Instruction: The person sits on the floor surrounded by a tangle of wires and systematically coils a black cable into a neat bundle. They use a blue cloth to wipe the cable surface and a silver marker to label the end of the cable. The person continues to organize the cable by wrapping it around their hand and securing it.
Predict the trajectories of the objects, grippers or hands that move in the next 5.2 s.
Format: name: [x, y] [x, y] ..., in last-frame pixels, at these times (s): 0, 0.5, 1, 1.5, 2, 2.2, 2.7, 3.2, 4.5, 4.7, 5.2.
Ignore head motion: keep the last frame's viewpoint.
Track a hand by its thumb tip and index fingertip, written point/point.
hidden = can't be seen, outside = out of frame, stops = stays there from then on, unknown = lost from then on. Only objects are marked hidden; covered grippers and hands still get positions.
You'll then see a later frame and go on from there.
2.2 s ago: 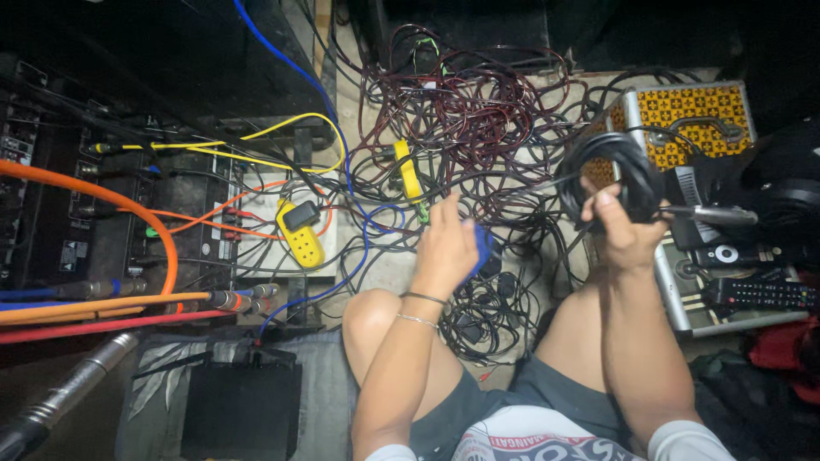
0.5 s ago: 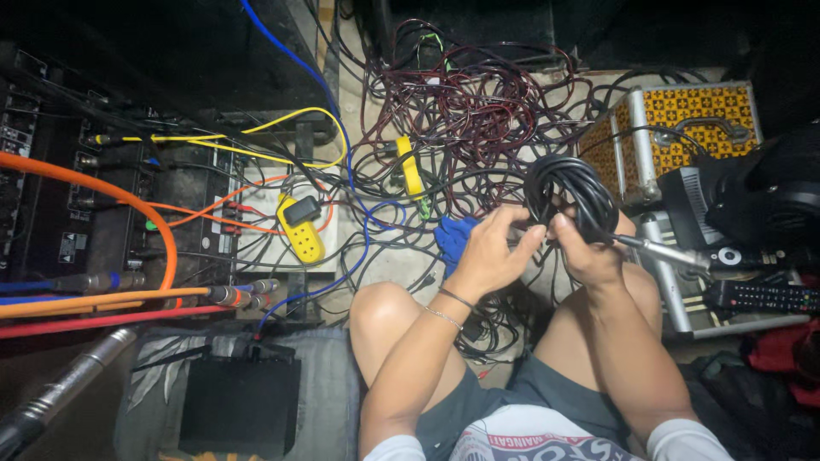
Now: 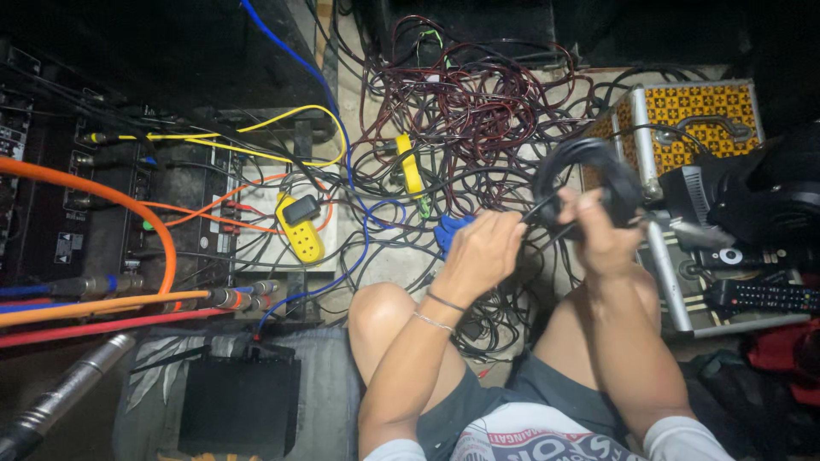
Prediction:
black cable with silver connectors: [589, 184] [615, 184] [569, 200] [643, 178] [563, 201] [557, 203] [631, 177] [559, 202] [571, 193] [558, 198] [599, 182]
left hand: [519, 228]/[515, 226] [466, 219]/[452, 205] [527, 226]/[528, 207] [420, 193]/[423, 202] [525, 231]/[531, 209] [517, 233]/[528, 213] [442, 221]/[444, 199] [514, 226]/[522, 215] [499, 218]/[496, 185] [521, 224]/[526, 194] [411, 188]/[413, 179]
right hand: [582, 198]/[582, 203] [609, 203]/[619, 197] [559, 219]/[558, 218] [636, 192]/[644, 190] [543, 223]/[546, 222] [543, 223]/[546, 223] [627, 190]/[635, 185] [543, 222]/[545, 217] [550, 208]/[561, 200] [538, 214]/[546, 201] [585, 193]/[592, 188]

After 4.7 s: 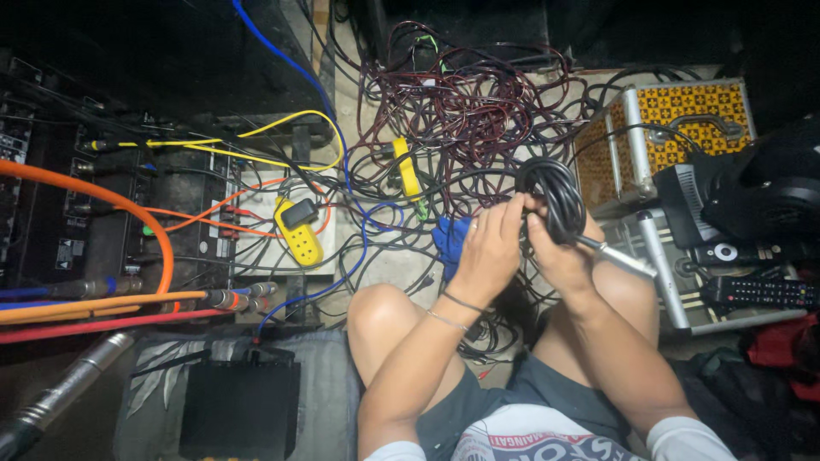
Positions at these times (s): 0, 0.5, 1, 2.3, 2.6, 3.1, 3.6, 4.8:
black cable with silver connectors: [552, 199] [591, 183] [544, 199] [545, 204] [541, 199] [588, 177] [633, 173] [564, 198]
left hand: [517, 226]/[520, 195] [407, 190]/[409, 182] [515, 223]/[515, 191] [476, 206]/[476, 202] [448, 217]/[449, 212] [378, 210]/[385, 206] [356, 201]/[365, 196] [525, 231]/[531, 212]
right hand: [533, 215]/[541, 202] [579, 194]/[585, 189] [523, 216]/[527, 206] [539, 215]/[539, 202] [530, 209]/[533, 196] [590, 186]/[594, 165] [637, 177]/[635, 157] [571, 208]/[572, 198]

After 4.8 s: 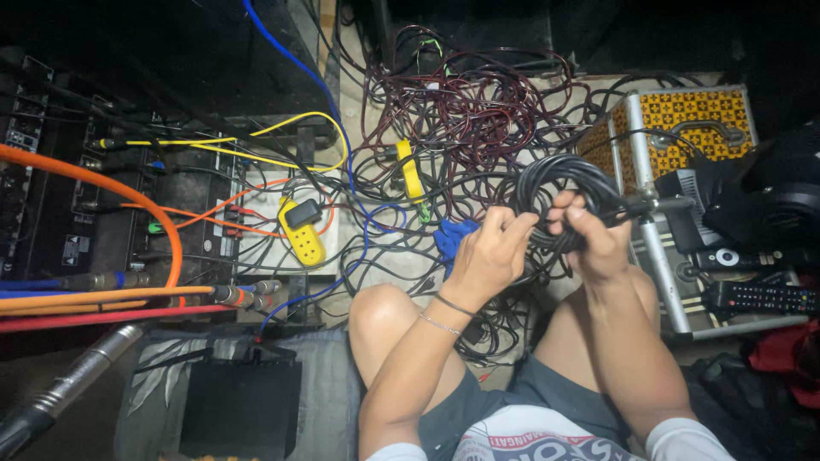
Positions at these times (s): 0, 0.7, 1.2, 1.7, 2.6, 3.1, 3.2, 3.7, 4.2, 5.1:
black cable with silver connectors: [566, 200] [544, 203] [536, 207] [492, 199] [438, 186] [425, 185] [410, 182] [435, 182] [460, 191] [440, 186]
left hand: [527, 232]/[534, 214] [553, 278]/[534, 223] [538, 250]/[518, 220] [499, 241]/[494, 224] [462, 217]/[451, 207] [451, 206]/[435, 203] [430, 199]/[426, 200] [443, 207]/[442, 201] [466, 213]/[466, 211] [442, 209]/[445, 204]
right hand: [573, 210]/[574, 201] [542, 213]/[531, 194] [559, 233]/[523, 194] [529, 238]/[530, 194] [575, 202]/[583, 198] [506, 260]/[509, 231] [524, 250]/[521, 229] [613, 197]/[607, 185] [541, 238]/[526, 189] [580, 187]/[566, 183]

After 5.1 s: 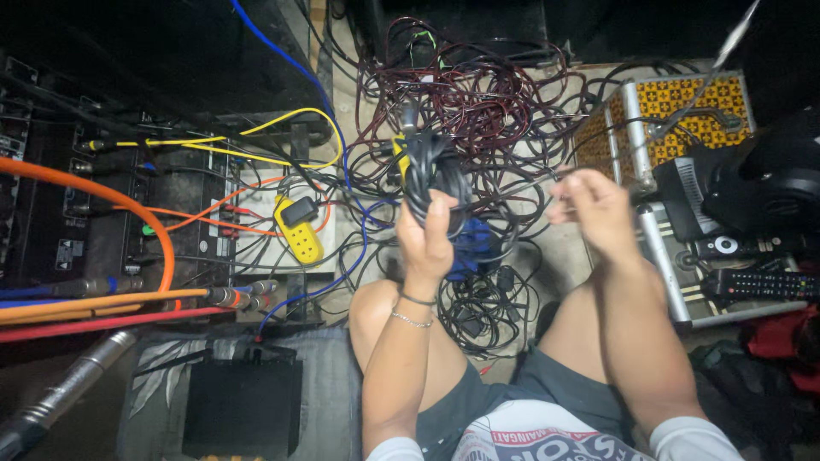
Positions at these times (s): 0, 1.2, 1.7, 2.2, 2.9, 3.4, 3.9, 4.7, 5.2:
black cable with silver connectors: [436, 179] [448, 185] [449, 181] [434, 180] [497, 191] [517, 182] [558, 162] [562, 165] [585, 160]
left hand: [438, 203]/[441, 198] [435, 206]/[446, 205] [464, 212]/[457, 210] [442, 206]/[442, 199] [518, 226]/[502, 206] [533, 236]/[522, 201] [460, 210]/[454, 200] [517, 213]/[519, 201] [491, 224]/[495, 227]
right hand: [576, 178]/[563, 175] [576, 202]/[572, 199] [680, 165]/[675, 165] [599, 189]/[592, 179] [507, 256]/[506, 208] [511, 236]/[510, 201] [551, 203]/[558, 179] [546, 201]/[558, 185] [571, 193]/[584, 167]

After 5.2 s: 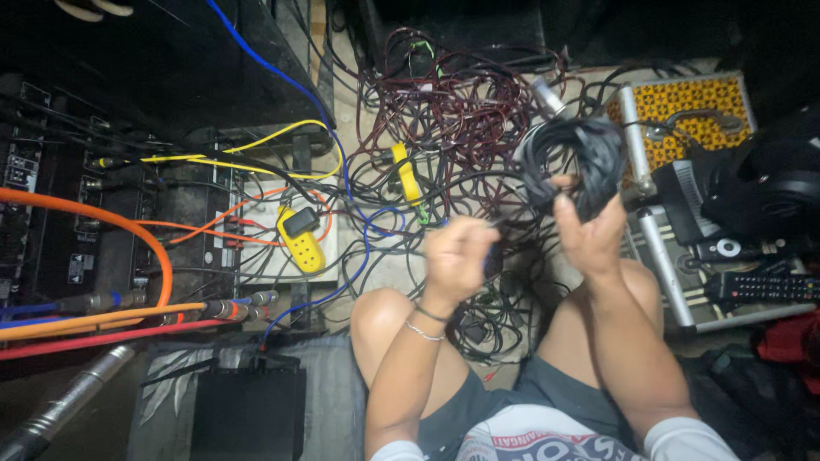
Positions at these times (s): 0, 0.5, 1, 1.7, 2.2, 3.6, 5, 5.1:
black cable with silver connectors: [574, 166] [628, 154] [542, 187] [526, 189] [561, 168] [610, 170] [596, 167] [571, 178]
left hand: [483, 232]/[488, 235] [350, 199]/[367, 207] [517, 225]/[516, 202] [504, 228]/[509, 224] [397, 326]/[406, 339] [365, 200]/[365, 199] [451, 213]/[425, 180] [493, 215]/[478, 177]
right hand: [562, 199]/[575, 173] [605, 182]/[629, 160] [526, 222]/[545, 195] [531, 220]/[534, 195] [556, 194]/[558, 173] [617, 199]/[608, 183] [579, 201]/[600, 163] [559, 213]/[575, 172]

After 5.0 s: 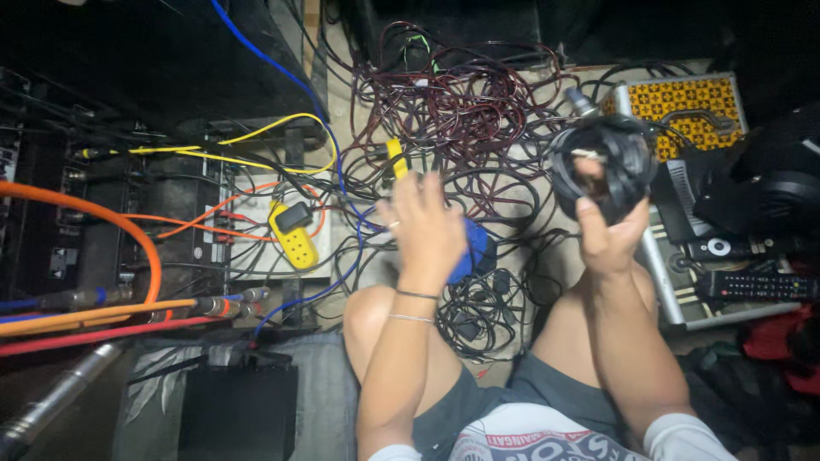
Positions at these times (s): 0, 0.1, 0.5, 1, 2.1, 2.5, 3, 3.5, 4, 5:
black cable with silver connectors: [603, 166] [577, 178] [587, 176] [571, 190] [487, 208] [483, 201] [484, 206] [485, 202] [498, 199] [484, 192]
left hand: [455, 211]/[431, 177] [499, 214]/[484, 175] [488, 217]/[492, 198] [469, 257]/[466, 230] [501, 246]/[489, 201] [494, 232]/[485, 196] [493, 232]/[493, 209] [504, 241]/[481, 198] [495, 234]/[505, 200] [515, 236]/[501, 212]
right hand: [585, 201]/[607, 163] [565, 213]/[582, 172] [586, 208]/[590, 182] [586, 223]/[575, 202] [517, 245]/[521, 217] [519, 251]/[517, 241] [552, 246]/[544, 238] [533, 244]/[529, 237] [524, 239]/[522, 230] [538, 261]/[534, 249]

